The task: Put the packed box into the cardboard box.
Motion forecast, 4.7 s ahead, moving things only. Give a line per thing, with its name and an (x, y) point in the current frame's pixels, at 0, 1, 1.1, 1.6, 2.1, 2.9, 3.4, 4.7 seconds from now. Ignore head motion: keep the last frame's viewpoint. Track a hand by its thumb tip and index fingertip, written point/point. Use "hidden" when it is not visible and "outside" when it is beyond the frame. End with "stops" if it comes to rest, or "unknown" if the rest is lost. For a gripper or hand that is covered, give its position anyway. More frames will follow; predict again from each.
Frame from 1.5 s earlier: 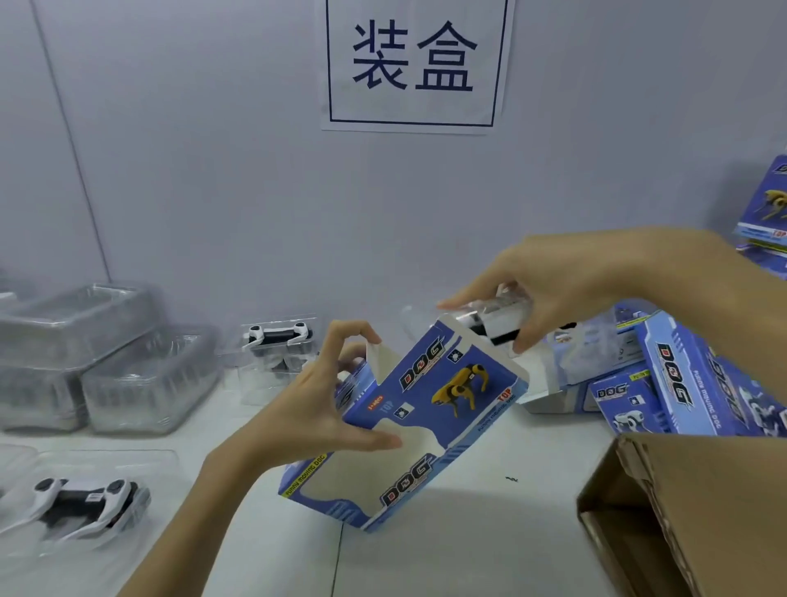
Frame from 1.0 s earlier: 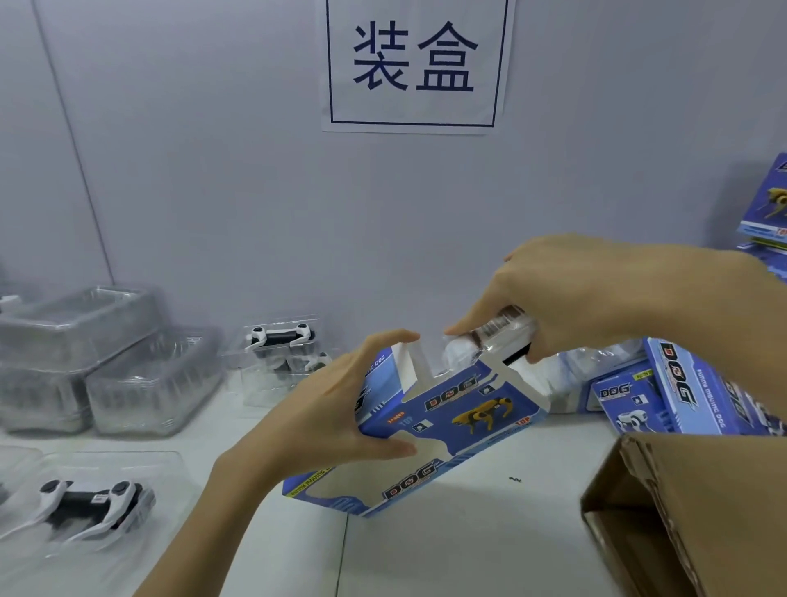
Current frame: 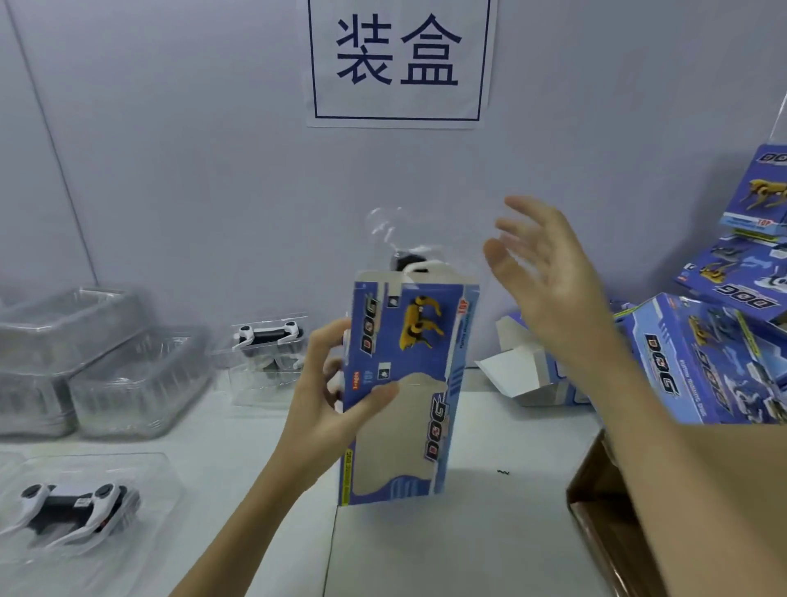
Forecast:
blue DOG packaging box: (403, 391) (421, 432) (422, 433) (419, 446) (420, 426) (450, 459) (433, 469) (432, 471)
toy robot dog in clear tray: (418, 261) (412, 464) (413, 466) (413, 483) (425, 444) (440, 390) (433, 407) hidden
left hand: (393, 382)/(362, 323) (407, 417)/(387, 362) (408, 421)/(391, 367) (406, 418)/(396, 379) (395, 416)/(405, 390) (408, 417)/(363, 352) (406, 429)/(405, 395) (401, 401)/(405, 400)
right hand: (487, 250)/(501, 201) (455, 393)/(462, 358) (456, 391)/(449, 373) (452, 399)/(445, 381) (426, 437)/(437, 403) (486, 419)/(506, 372) (493, 406)/(472, 390) (491, 412)/(469, 390)

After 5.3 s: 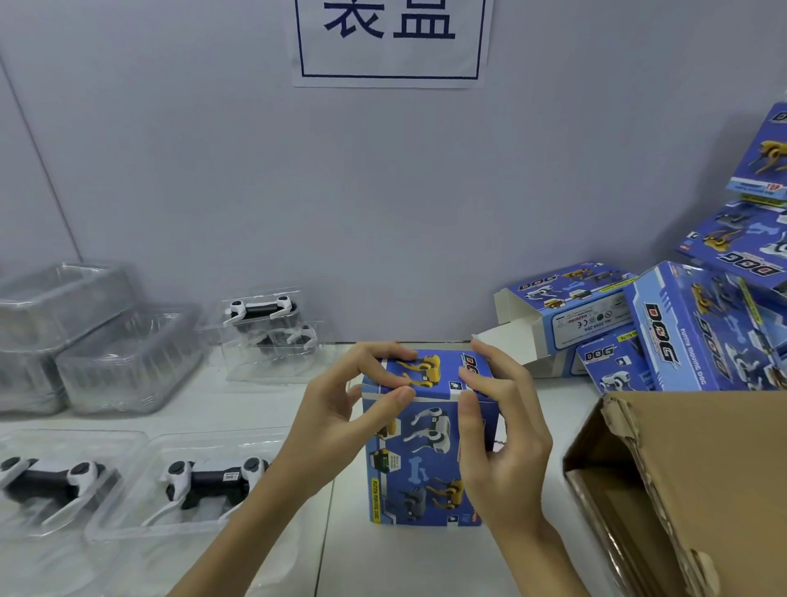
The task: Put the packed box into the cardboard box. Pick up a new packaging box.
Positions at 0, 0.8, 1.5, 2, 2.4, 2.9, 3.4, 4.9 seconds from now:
blue DOG packaging box: (428, 441) (427, 441) (423, 398) (417, 372) (385, 401) (670, 242) hidden hidden
toy robot dog in clear tray: hidden hidden (429, 381) (419, 359) (392, 388) (653, 253) hidden hidden
blue DOG packaging box: (701, 330) (701, 330) (701, 330) (701, 330) (701, 330) (701, 330) (701, 330) (680, 312)
left hand: (407, 381)/(399, 382) (423, 404)/(408, 384) (485, 483)/(487, 449) (350, 332)/(349, 325) (334, 323)/(346, 323) (293, 332)/(316, 337) (323, 371)/(322, 385) (380, 520)/(360, 506)
right hand: (474, 387)/(464, 368) (470, 386)/(454, 376) (459, 378)/(474, 386) (473, 366)/(497, 309) (451, 412)/(437, 399) (574, 318)/(560, 300) (577, 328)/(566, 323) (626, 310)/(700, 248)

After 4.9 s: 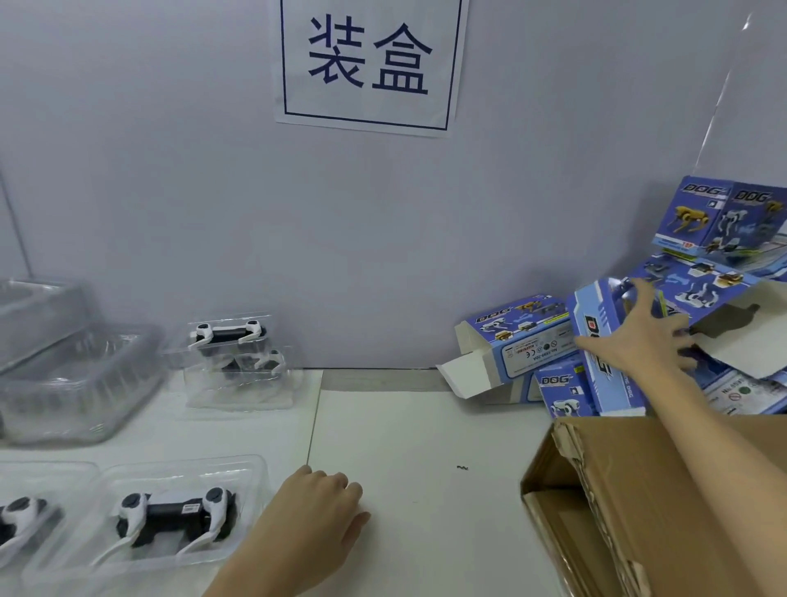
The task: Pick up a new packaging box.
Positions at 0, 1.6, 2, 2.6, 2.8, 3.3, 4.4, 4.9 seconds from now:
blue DOG packaging box: (619, 345) (431, 416) (390, 422) (389, 386) (404, 388) (407, 406) (423, 406) (416, 404)
left hand: (344, 550)/(325, 535) (381, 439)/(331, 406) (327, 422)/(292, 337) (372, 436)/(335, 387) (380, 457)/(352, 392) (430, 506)/(392, 427) (389, 446)/(386, 405) (187, 526)/(229, 456)

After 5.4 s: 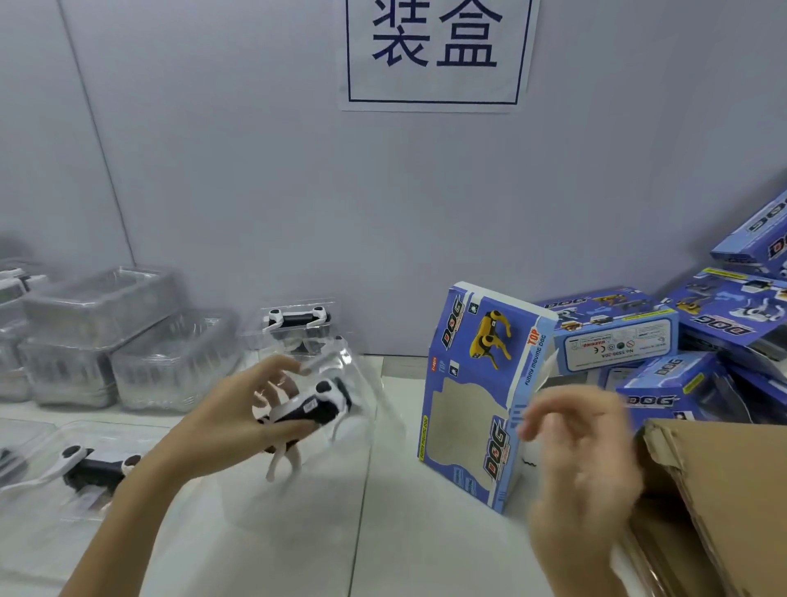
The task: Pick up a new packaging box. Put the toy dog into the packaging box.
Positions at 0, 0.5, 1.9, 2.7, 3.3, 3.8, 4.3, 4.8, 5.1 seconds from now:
blue DOG packaging box: (483, 394) (483, 394) (502, 402) (497, 398) (505, 400) (502, 400) (506, 399) (490, 394) (480, 409)
toy robot dog in clear tray: (307, 412) (382, 438) (545, 272) (503, 287) (510, 294) (494, 406) (497, 425) (493, 418) (487, 397)
left hand: (314, 425)/(310, 376) (386, 453)/(396, 398) (479, 375)/(424, 301) (475, 366)/(457, 333) (477, 370)/(445, 322) (479, 365)/(450, 329) (482, 364)/(467, 330) (467, 375)/(450, 336) (451, 323)/(463, 360)
right hand: (544, 411)/(539, 400) (383, 465)/(435, 378) (550, 274)/(520, 247) (553, 313)/(588, 285) (518, 380)/(548, 349) (516, 380)/(544, 344) (515, 379)/(542, 344) (525, 375)/(557, 331) (461, 405)/(514, 351)

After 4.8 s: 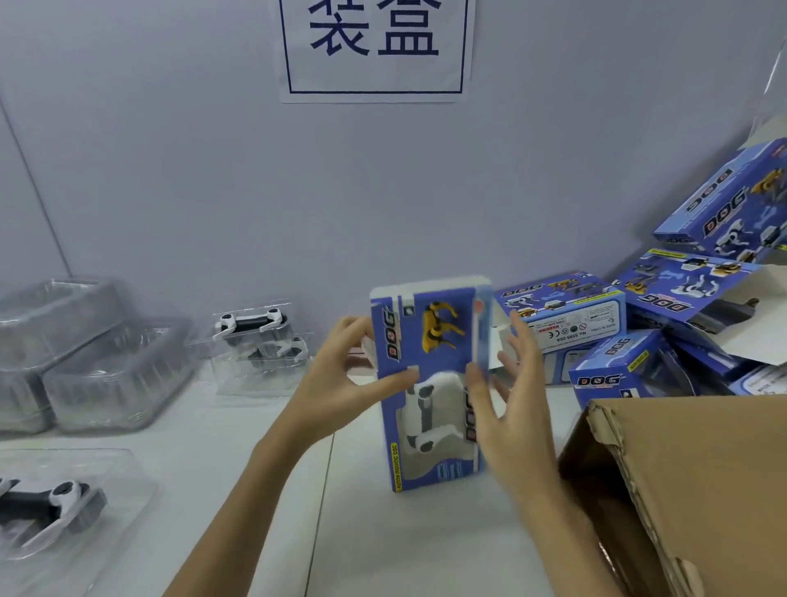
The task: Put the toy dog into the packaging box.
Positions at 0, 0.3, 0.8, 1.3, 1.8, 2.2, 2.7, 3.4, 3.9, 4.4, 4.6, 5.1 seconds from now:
blue DOG packaging box: (430, 388) (414, 405) (408, 417) (390, 424) (395, 445) stops
toy robot dog in clear tray: (433, 412) (426, 392) (416, 359) (391, 363) (395, 381) (391, 382) hidden hidden hidden hidden hidden hidden
left hand: (414, 370)/(397, 331) (390, 318)/(408, 354) (383, 340)/(358, 291) (373, 391)/(325, 318) (378, 412)/(371, 370) (356, 381)/(373, 392) (357, 379)/(349, 358) (366, 398)/(356, 362) (363, 395)/(358, 374) (369, 381)/(362, 373) (372, 392)/(372, 391) (375, 398)/(384, 380)
right hand: (472, 365)/(502, 319) (406, 401)/(459, 342) (428, 399)/(479, 329) (429, 407)/(442, 351) (431, 390)/(431, 365) (426, 385)/(433, 381) (443, 385)/(455, 358) (441, 382)/(427, 361) (443, 389)/(427, 371) (445, 384)/(442, 352) (435, 383)/(437, 352) (420, 389)/(427, 376)

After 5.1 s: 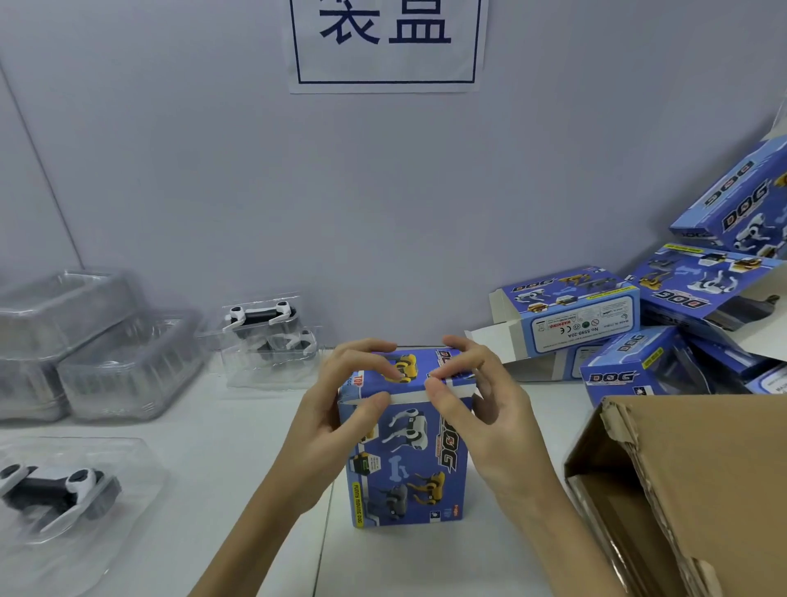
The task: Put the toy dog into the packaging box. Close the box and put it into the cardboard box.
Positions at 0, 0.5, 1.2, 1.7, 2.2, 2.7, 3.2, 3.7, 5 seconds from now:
blue DOG packaging box: (407, 439) (404, 439) (405, 438) (403, 439) (390, 419) (399, 399) (399, 397) (382, 419) hidden
toy robot dog in clear tray: hidden hidden hidden hidden hidden (408, 381) (402, 384) (389, 404) hidden
left hand: (386, 392)/(395, 374) (396, 382)/(387, 355) (403, 388)/(391, 382) (396, 393)/(394, 384) (395, 391)/(382, 370) (481, 489)/(471, 447) (326, 363)/(357, 370) (326, 371)/(352, 371) (313, 377)/(345, 404)
right hand: (432, 383)/(439, 370) (454, 385)/(437, 358) (450, 389)/(435, 363) (457, 380)/(439, 370) (463, 371)/(458, 337) (448, 390)/(452, 379) (461, 383)/(479, 327) (444, 395)/(451, 385) outside

